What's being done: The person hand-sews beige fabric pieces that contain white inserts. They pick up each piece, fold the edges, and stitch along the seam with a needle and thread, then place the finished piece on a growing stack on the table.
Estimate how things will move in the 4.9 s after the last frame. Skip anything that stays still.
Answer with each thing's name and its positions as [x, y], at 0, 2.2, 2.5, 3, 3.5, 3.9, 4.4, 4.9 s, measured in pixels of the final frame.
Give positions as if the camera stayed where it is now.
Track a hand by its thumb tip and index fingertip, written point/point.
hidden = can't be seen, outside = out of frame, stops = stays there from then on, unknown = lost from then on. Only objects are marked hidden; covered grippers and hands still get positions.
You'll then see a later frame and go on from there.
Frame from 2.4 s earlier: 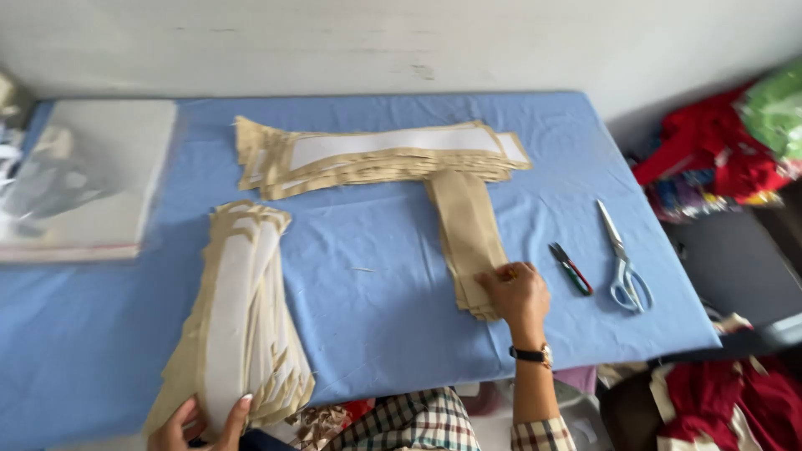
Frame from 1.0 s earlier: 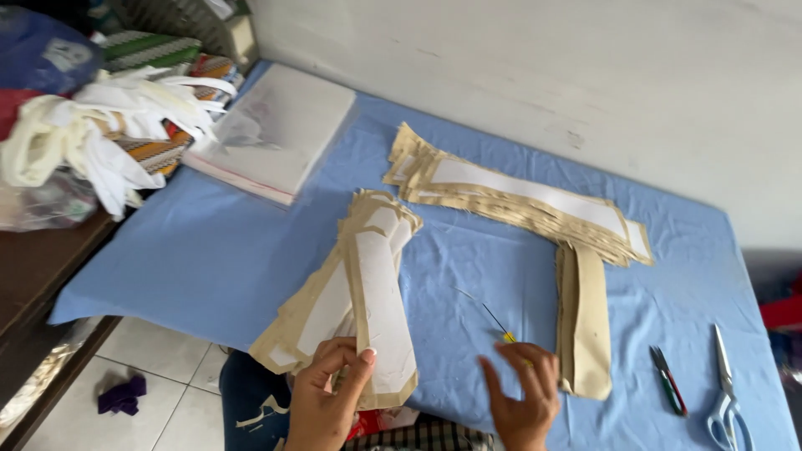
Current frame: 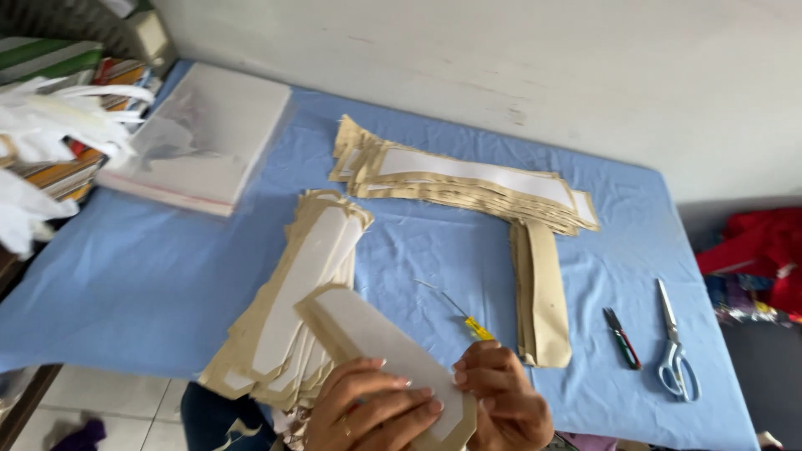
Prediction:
beige fabric cuff with white insert: [386, 363] [391, 360] [390, 359] [449, 419] [448, 425] [433, 409] [430, 395] [423, 402]
left hand: [418, 412]/[439, 403] [444, 393]/[445, 396] [454, 394]/[451, 398] [429, 401]/[436, 389] [439, 429]/[407, 436] [408, 374]/[437, 377] [392, 353]/[428, 369] [390, 369]/[414, 401]
right hand: [466, 396]/[492, 411] outside/[457, 411] [474, 395]/[475, 382] [485, 381]/[454, 378] [456, 407]/[469, 411] [436, 379]/[465, 399] [447, 350]/[478, 387] [421, 349]/[452, 390]

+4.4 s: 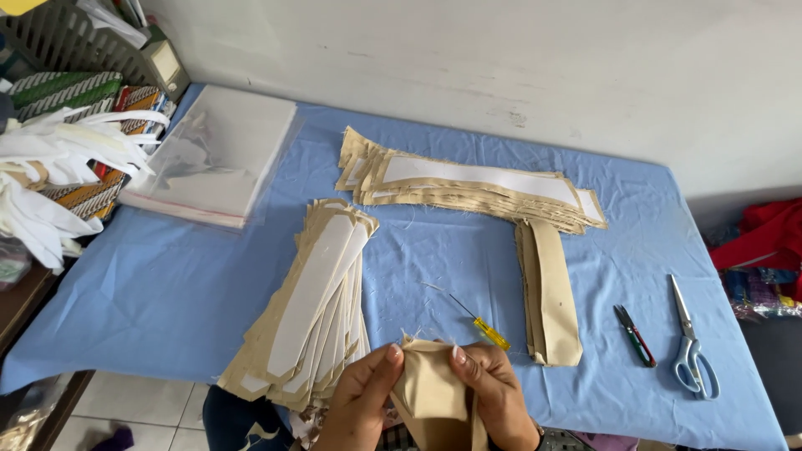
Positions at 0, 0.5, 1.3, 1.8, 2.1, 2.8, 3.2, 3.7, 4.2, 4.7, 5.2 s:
beige fabric cuff with white insert: [435, 395] [427, 402] [409, 394] [416, 392] [417, 389] [409, 390] [406, 397] [408, 364] [395, 354] [439, 359] [448, 381]
left hand: [395, 354]/[432, 370] [393, 370]/[418, 401] [376, 349]/[382, 398] [408, 364]/[408, 345] [407, 365]/[406, 341] [413, 370]/[414, 360] [425, 373]/[411, 358] [317, 448]/[317, 449] [321, 406]/[310, 429] [393, 407]/[355, 377] [439, 377]/[439, 351]
right hand: [450, 351]/[482, 387] [425, 351]/[457, 390] [403, 375]/[415, 398] [407, 370]/[417, 394] [410, 379]/[414, 385] [429, 359]/[436, 362] [431, 364]/[437, 365] [452, 333]/[485, 297] [428, 362]/[494, 301] [468, 335]/[498, 314] [453, 357]/[454, 359]

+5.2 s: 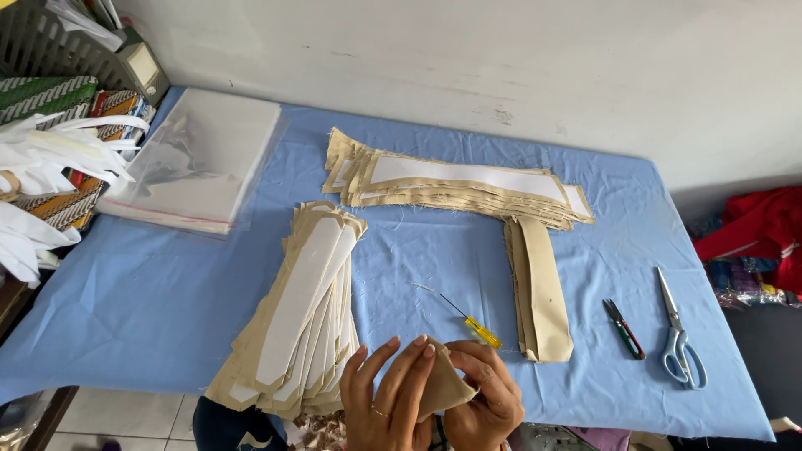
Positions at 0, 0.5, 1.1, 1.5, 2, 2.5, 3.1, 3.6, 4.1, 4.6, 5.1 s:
beige fabric cuff with white insert: [440, 382] [425, 396] [411, 415] [415, 426] [416, 392] [424, 400] [424, 400] [426, 397] [423, 390] stops
left hand: [431, 378]/[429, 352] [406, 395]/[421, 370] [403, 389]/[410, 374] [409, 385]/[408, 405] [379, 345]/[393, 376] [393, 377]/[400, 362] [395, 373]/[402, 376] [407, 374]/[405, 376] [409, 371]/[413, 349] [415, 369]/[414, 358] [403, 366]/[405, 376]
right hand: [444, 358]/[445, 359] [439, 362]/[436, 347] [434, 369]/[424, 367] [425, 435]/[434, 430] [422, 370]/[412, 380] [426, 348]/[412, 371] [428, 345]/[437, 375] [435, 339]/[422, 371] [436, 344]/[426, 361] [440, 342]/[440, 366] [450, 339]/[463, 387]

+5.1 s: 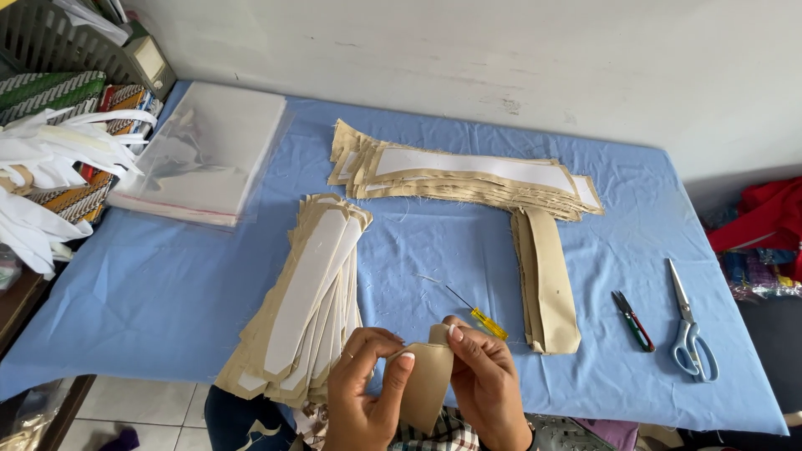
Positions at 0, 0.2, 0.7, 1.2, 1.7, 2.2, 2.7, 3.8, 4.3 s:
beige fabric cuff with white insert: [425, 378] [419, 378] [413, 380] [420, 378] [410, 369] [419, 380] [413, 386] [408, 387] [415, 351]
left hand: [406, 354]/[409, 364] [404, 360]/[401, 369] [414, 362]/[399, 377] [414, 359]/[420, 340] [407, 345]/[404, 338] [413, 350]/[418, 342] [412, 368]/[403, 374] [378, 360]/[392, 353] [382, 404]/[372, 378]
right hand: [455, 328]/[468, 376] [453, 332]/[455, 370] [438, 355]/[435, 356] [443, 347]/[442, 350] [440, 349]/[441, 357] [433, 361]/[437, 346] [445, 345]/[454, 354] unknown

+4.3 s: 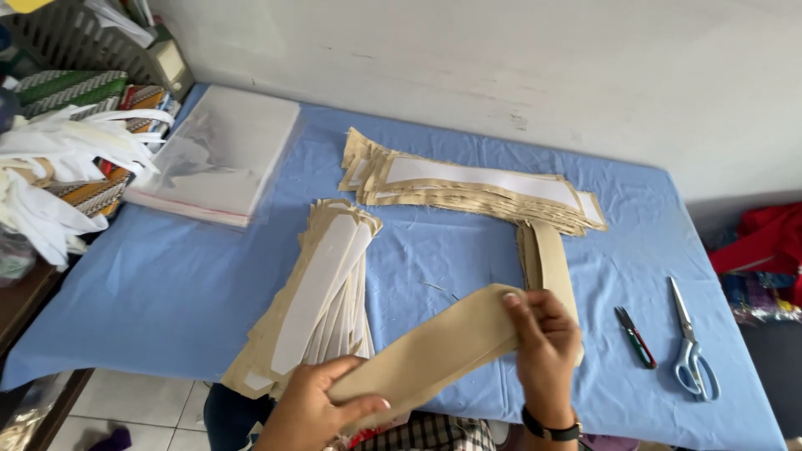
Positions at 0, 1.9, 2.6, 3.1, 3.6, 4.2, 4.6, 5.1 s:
beige fabric cuff with white insert: [429, 355] outside [669, 309] [560, 292] [567, 289] stops
beige fabric cuff with white insert: [312, 294] [312, 294] [309, 297] [308, 299] [360, 299] [402, 337] [411, 346] [410, 347]
right hand: [508, 298]/[510, 309] outside [646, 342]/[645, 330] [576, 308]/[579, 299] [465, 329]/[488, 306] [474, 356]/[446, 355] [489, 376]/[492, 390] [495, 385]/[480, 395]

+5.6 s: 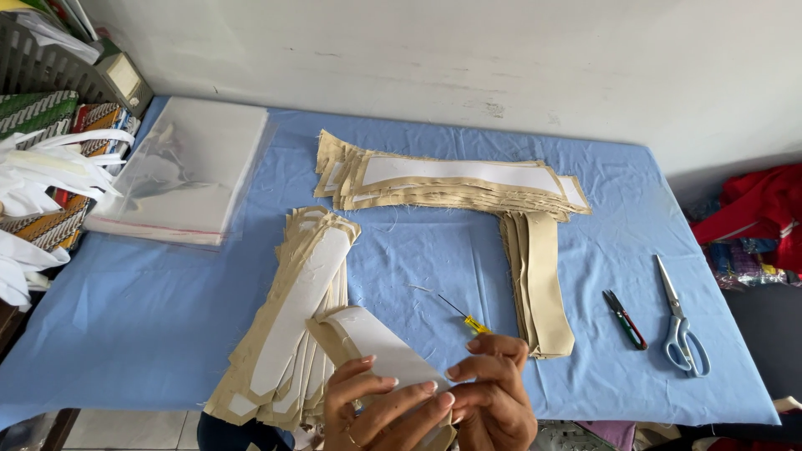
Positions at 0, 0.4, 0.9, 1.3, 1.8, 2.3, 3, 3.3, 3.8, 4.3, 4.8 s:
beige fabric cuff with white insert: [382, 366] [382, 367] [448, 412] [431, 432] [425, 399] [417, 400] [425, 398] [425, 401] [426, 394] [424, 391] [416, 396]
left hand: [444, 397]/[444, 398] [439, 399]/[436, 393] [431, 376]/[434, 373] [413, 419]/[396, 432] [397, 396]/[411, 418] [402, 391]/[415, 390] [397, 371]/[419, 349] [402, 384]/[431, 358] [414, 375]/[437, 343] [408, 364]/[425, 347] [405, 376]/[417, 352]
right hand: [459, 405]/[445, 406] [491, 444]/[478, 415] [472, 410]/[447, 380] [423, 418]/[423, 418] [429, 340]/[446, 372] [405, 345]/[420, 378] [412, 341]/[431, 376] [417, 340]/[424, 369] [428, 332]/[439, 370] [422, 364]/[422, 370] [432, 363]/[438, 353]

